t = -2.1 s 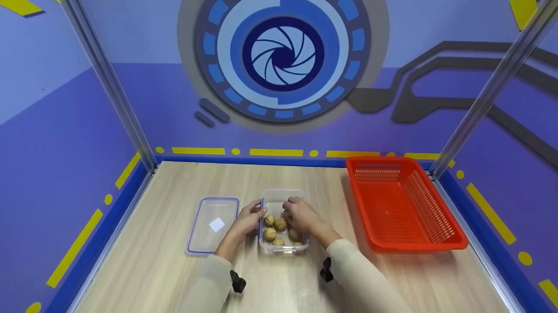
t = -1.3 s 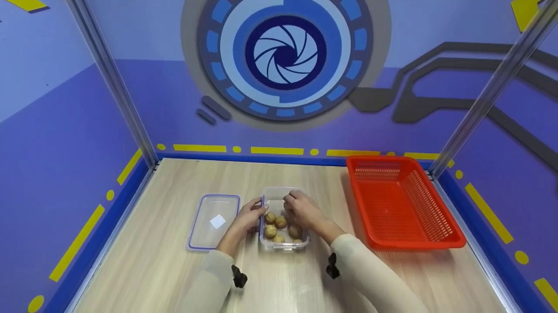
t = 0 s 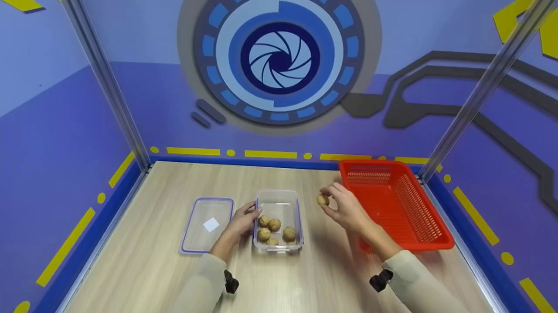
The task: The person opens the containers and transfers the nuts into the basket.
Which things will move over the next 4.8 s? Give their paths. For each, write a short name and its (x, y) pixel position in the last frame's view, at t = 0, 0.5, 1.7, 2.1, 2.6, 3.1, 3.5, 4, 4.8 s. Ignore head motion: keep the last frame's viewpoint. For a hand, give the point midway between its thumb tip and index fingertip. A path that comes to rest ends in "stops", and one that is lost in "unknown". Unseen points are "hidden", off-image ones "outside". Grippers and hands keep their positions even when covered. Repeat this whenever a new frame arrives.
walnut: (323, 200) (340, 192) (378, 196) (376, 196) (375, 198) (375, 199) (373, 201) (360, 213) (360, 213)
right hand: (323, 203) (341, 195) (379, 197) (378, 198) (378, 200) (377, 201) (377, 200) (368, 189) (305, 201)

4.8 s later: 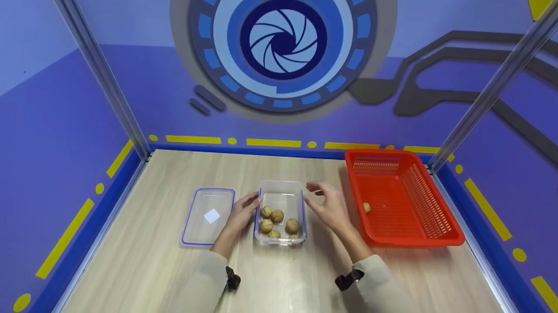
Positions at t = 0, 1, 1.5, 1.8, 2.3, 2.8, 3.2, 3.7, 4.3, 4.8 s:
walnut: (266, 212) (266, 212) (266, 212) (266, 212) (266, 212) (266, 212) (265, 212) (266, 212) (270, 207) (300, 200)
right hand: (308, 194) (272, 208) (271, 211) (270, 213) (270, 214) (270, 215) (270, 214) (270, 214) (274, 211) (302, 204)

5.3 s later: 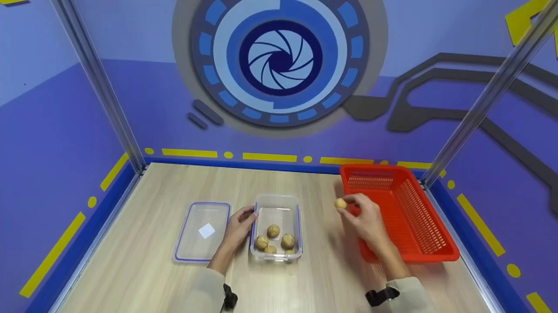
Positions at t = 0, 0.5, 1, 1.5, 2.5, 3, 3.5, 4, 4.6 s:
walnut: (341, 203) (366, 203) (365, 204) (365, 206) (365, 206) (360, 213) (351, 189) stops
right hand: (342, 208) (368, 205) (368, 207) (368, 208) (368, 208) (367, 208) (353, 200) (296, 217) (278, 223)

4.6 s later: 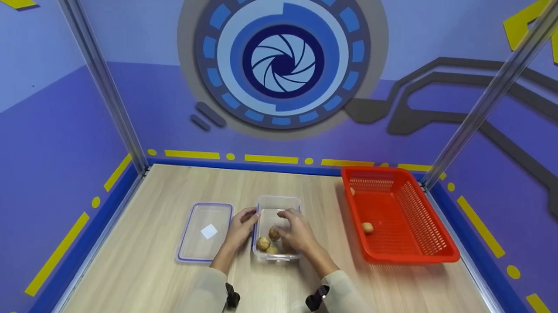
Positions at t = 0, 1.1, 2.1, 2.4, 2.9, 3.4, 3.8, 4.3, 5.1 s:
walnut: (274, 233) (274, 233) (274, 233) (274, 233) (273, 232) (273, 230) (274, 230) (293, 217) (357, 200)
right hand: (280, 223) (278, 228) (278, 231) (278, 232) (279, 233) (278, 233) (277, 233) (294, 220) (360, 203)

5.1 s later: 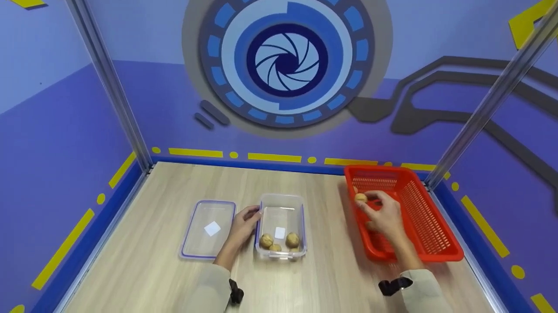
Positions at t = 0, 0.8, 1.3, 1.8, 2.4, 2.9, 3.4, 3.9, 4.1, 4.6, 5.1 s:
walnut: (360, 198) (370, 200) (369, 202) (369, 201) (365, 210) (366, 205) stops
right hand: (363, 201) (373, 202) (372, 204) (372, 203) (373, 203) (372, 198) (341, 198) (301, 213) (286, 220) (274, 228) (272, 233)

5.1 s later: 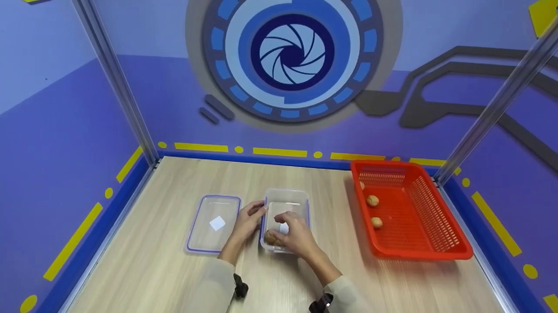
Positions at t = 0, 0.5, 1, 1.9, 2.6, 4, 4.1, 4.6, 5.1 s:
walnut: (270, 237) (270, 237) (270, 236) (272, 230) (324, 209) (383, 196) stops
right hand: (276, 228) (273, 235) (273, 238) (275, 232) (325, 211) (388, 198) stops

